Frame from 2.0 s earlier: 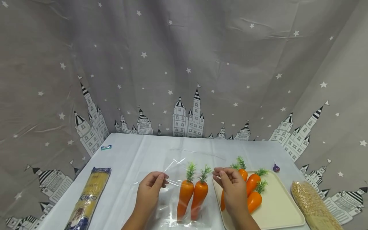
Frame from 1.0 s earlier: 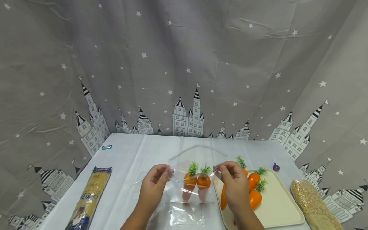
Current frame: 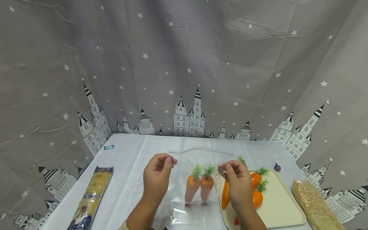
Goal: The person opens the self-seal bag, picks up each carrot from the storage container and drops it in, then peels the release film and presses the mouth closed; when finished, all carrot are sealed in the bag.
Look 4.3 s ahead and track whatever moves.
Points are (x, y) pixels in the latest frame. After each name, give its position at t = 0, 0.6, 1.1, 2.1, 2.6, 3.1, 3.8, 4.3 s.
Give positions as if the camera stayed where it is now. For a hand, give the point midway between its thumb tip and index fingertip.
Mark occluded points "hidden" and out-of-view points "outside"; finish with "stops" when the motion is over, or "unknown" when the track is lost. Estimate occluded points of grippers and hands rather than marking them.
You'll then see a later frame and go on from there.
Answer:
clear self-seal bag with two carrots: (198, 180) (199, 180) (198, 181) (195, 184) (194, 186) stops
thin release film strip: (200, 149) (201, 147) (199, 146) (209, 148) stops
left hand: (165, 158) (169, 157) (169, 155) (176, 161) (177, 163) (179, 165) (179, 166) (179, 168)
right hand: (219, 164) (224, 160) (212, 163) (176, 159) (176, 160) (181, 160) (180, 163) (183, 164)

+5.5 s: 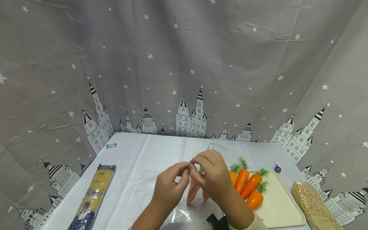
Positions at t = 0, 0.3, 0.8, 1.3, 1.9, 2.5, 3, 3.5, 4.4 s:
thin release film strip: (214, 144) (214, 144) (212, 146) (210, 149) (213, 156) (220, 157) (227, 157) (234, 157) (247, 157)
left hand: (181, 167) (182, 167) (182, 167) (179, 166) (175, 164) (176, 164) (173, 163) stops
right hand: (185, 163) (187, 163) (193, 161) (202, 155) (219, 152) (238, 150) (251, 151) (260, 152) (278, 147)

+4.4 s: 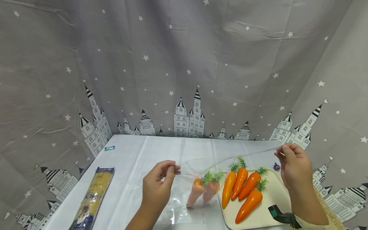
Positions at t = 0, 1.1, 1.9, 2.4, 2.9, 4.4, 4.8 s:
thin release film strip: (244, 155) (268, 164) (284, 173) (285, 170) (289, 170) hidden (298, 171)
right hand: (275, 145) (292, 144) (285, 151) (280, 150) (282, 147) (269, 136) (235, 153)

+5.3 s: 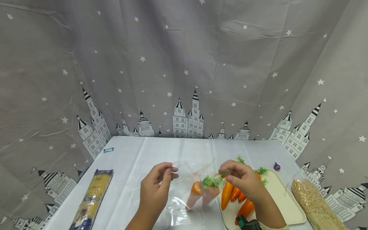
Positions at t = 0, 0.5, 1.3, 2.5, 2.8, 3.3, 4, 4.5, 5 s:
right hand: (217, 173) (216, 167) (219, 163) (221, 162) (222, 166) (223, 169) (225, 170) (224, 166) (213, 165)

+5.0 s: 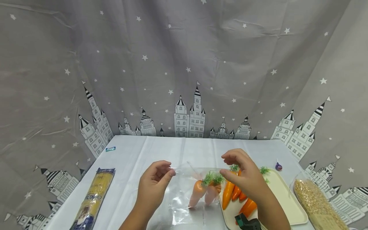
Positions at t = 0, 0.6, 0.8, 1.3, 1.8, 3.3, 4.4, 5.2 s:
clear self-seal bag with two carrots: (200, 187) (196, 191) (195, 191) (195, 188) (197, 188) (197, 187) (189, 166) (172, 144)
left hand: (167, 168) (168, 169) (168, 169) (165, 168) (165, 169) (183, 191) (175, 169) (160, 144)
right hand: (213, 164) (174, 173) (174, 177) (189, 178) (201, 177) (206, 178) (187, 165) (171, 141)

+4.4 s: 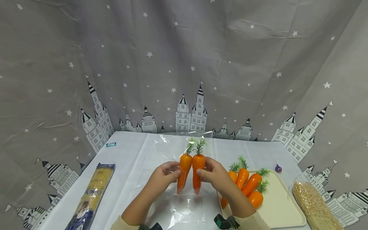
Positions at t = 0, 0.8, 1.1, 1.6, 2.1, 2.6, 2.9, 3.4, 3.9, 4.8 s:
clear self-seal bag with two carrots: (190, 165) (174, 142) (170, 142) (164, 150) stops
left hand: (176, 167) (161, 142) (157, 143) (151, 149) (147, 145) (167, 158) (173, 178) (175, 195) (174, 193) (177, 194)
right hand: (189, 163) (172, 139) (168, 141) (166, 152) (169, 152) (184, 150) (194, 158) (192, 182) (186, 195) (183, 198)

